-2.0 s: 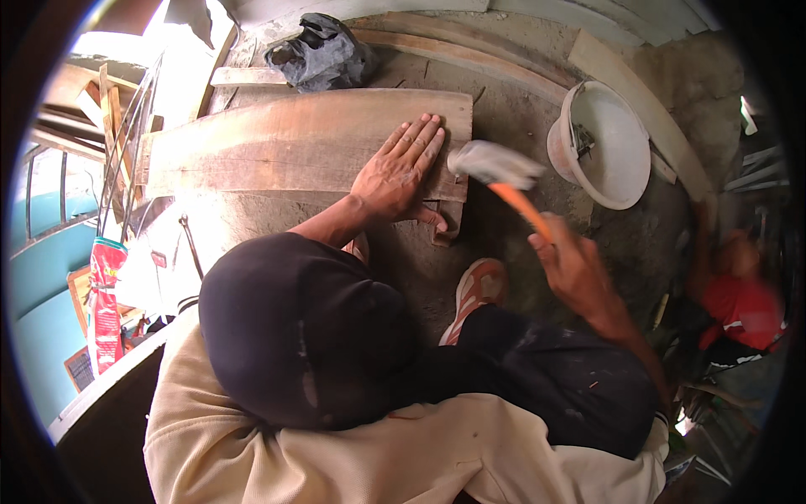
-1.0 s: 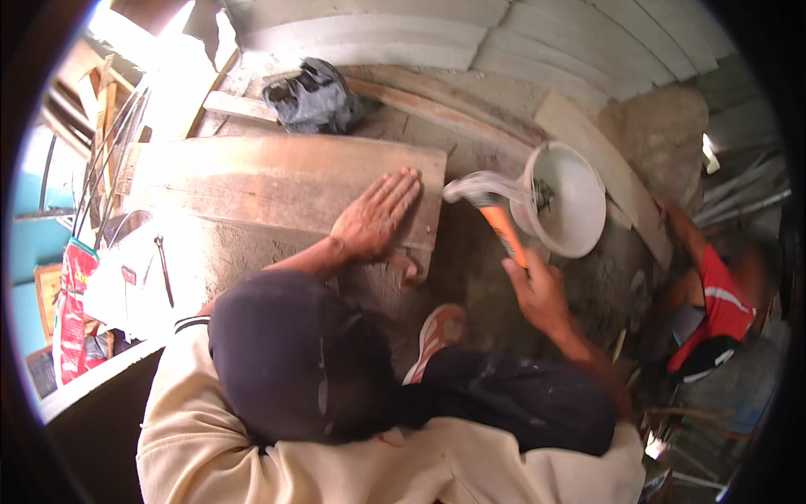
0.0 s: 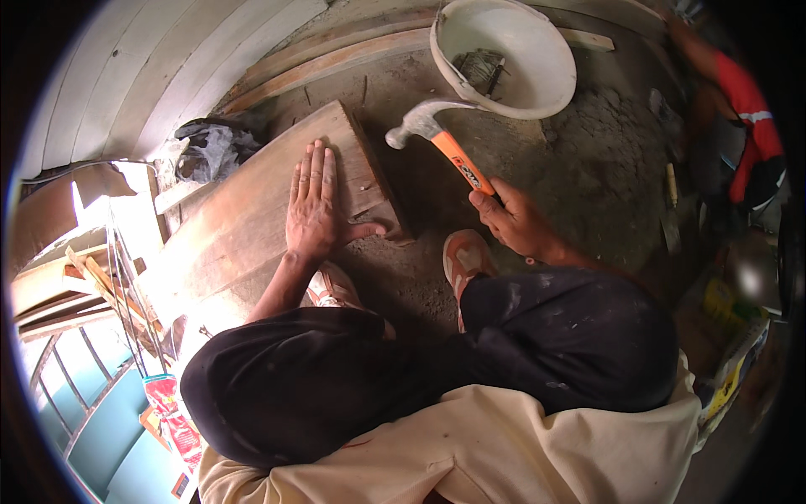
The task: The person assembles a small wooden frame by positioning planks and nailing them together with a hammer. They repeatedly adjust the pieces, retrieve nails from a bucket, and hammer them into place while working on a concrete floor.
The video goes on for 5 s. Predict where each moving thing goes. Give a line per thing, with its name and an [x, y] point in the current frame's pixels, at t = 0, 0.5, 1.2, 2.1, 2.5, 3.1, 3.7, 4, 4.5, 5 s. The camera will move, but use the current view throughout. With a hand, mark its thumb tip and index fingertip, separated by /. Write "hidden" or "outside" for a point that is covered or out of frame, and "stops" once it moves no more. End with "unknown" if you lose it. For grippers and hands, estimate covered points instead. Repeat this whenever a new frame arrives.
claw hammer with orange handle: [456, 156] [449, 135] [653, 173] [432, 165] [454, 151] [474, 163] [466, 187] hidden hidden hidden
left hand: [380, 233]/[326, 148] [385, 230]/[329, 146] [387, 231]/[331, 147] [386, 234]/[334, 147] [386, 237]/[333, 148] [293, 161]/[267, 135] [162, 248]/[160, 256] [153, 280]/[155, 299] [157, 272]/[164, 290] [161, 271]/[168, 285]
right hand: [474, 195]/[479, 205] [482, 184]/[493, 185] [546, 179]/[531, 171] [470, 184]/[481, 169] [473, 191]/[483, 182] [487, 184]/[488, 161] [398, 148]/[388, 110] [336, 125]/[317, 112] [174, 215]/[179, 206] [52, 294]/[54, 292]

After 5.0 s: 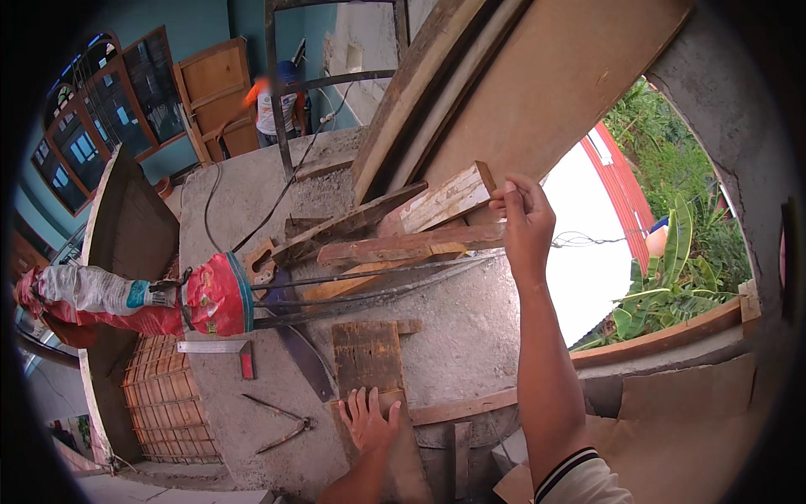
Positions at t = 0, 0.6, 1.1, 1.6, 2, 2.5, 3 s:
wide dark brown wooden plank: [413, 88] [420, 78] [432, 82] [414, 70] [413, 63] [413, 62] hidden
right hand: [509, 186]/[503, 180] outside outside outside outside [575, 30]/[584, 16] unknown

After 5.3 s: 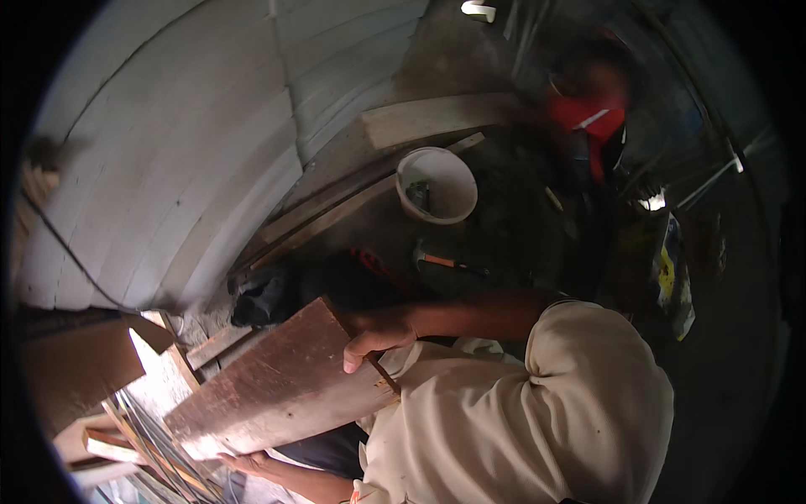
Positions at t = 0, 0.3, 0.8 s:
wide dark brown wooden plank: [283, 384] [292, 369] [284, 365]
left hand: [214, 451]/[217, 439] [207, 422]/[211, 415] [212, 426]/[216, 416]
right hand: [349, 366]/[325, 358] [356, 314]/[336, 324] [350, 288]/[333, 311]

